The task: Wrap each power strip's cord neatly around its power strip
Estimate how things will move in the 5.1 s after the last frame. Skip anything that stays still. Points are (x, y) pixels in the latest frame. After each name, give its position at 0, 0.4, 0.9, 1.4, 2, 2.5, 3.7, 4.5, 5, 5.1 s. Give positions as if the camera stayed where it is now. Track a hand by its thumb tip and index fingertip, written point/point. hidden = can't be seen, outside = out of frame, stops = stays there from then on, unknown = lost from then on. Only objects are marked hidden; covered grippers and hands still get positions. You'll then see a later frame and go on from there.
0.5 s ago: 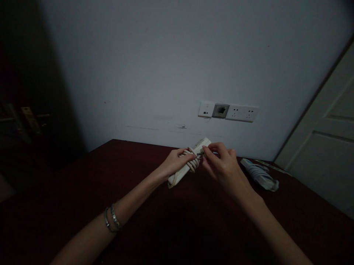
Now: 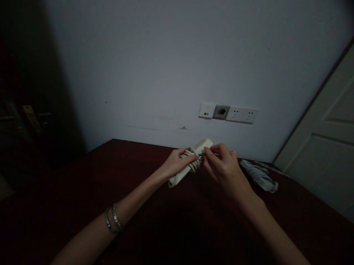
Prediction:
white power strip with wrapped cord: (191, 162) (192, 145) (194, 143) (194, 149) (193, 148) (192, 149) (194, 146) (197, 154) (194, 157) (196, 158)
left hand: (197, 157)/(197, 155) (195, 156)/(188, 136) (195, 157)/(193, 130) (192, 156)/(194, 135) (193, 158)/(191, 134) (196, 156)/(191, 136) (196, 157)/(190, 134) (201, 154)/(196, 137) (201, 154)/(196, 142) (201, 153)/(196, 142)
right hand: (206, 158)/(203, 150) (209, 160)/(202, 151) (212, 163)/(206, 153) (220, 160)/(232, 140) (217, 165)/(212, 149) (213, 162)/(208, 148) (212, 163)/(207, 153) (215, 163)/(208, 148) (214, 163)/(206, 150) (215, 160)/(208, 149)

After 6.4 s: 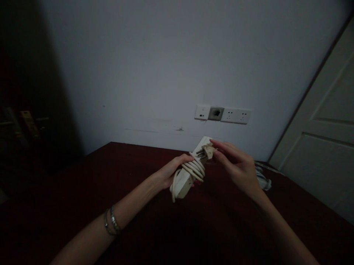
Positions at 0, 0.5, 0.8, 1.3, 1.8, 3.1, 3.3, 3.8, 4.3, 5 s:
white power strip with wrapped cord: (191, 169) (192, 170) (192, 168) (193, 171) (190, 167) (188, 159) (186, 160) (202, 170) (227, 174) (231, 167)
left hand: (193, 158)/(201, 167) (191, 164)/(200, 164) (194, 161)/(200, 164) (198, 167)/(200, 165) (191, 158)/(195, 164) (190, 156)/(187, 152) (187, 155)/(182, 153) (192, 163)/(189, 164) (222, 167)/(216, 162) (227, 161)/(225, 159)
right hand: (215, 153)/(208, 143) (214, 156)/(203, 150) (214, 158)/(202, 150) (220, 164)/(204, 158) (209, 160)/(201, 150) (189, 162)/(201, 141) (185, 171)/(199, 141) (207, 170)/(212, 159) (229, 173)/(229, 166) (232, 164)/(231, 163)

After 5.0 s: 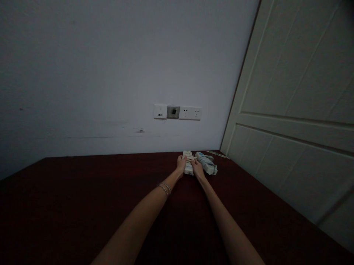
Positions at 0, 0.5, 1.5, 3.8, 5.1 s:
right hand: (190, 159)/(190, 158) (193, 161)/(194, 163) (192, 159)/(194, 160) (143, 193)/(145, 186) (185, 170)/(194, 163)

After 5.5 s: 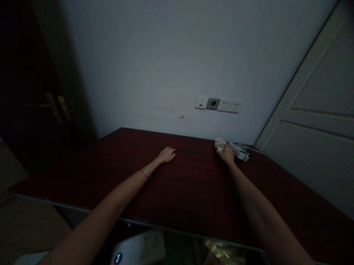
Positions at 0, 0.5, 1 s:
white power strip with wrapped cord: (221, 146) (207, 133) (178, 136)
left hand: (175, 154)/(176, 150) (186, 140)/(186, 141) (179, 132)/(182, 135)
right hand: (217, 150)/(226, 145) (207, 141)/(214, 134) (178, 151)/(181, 139)

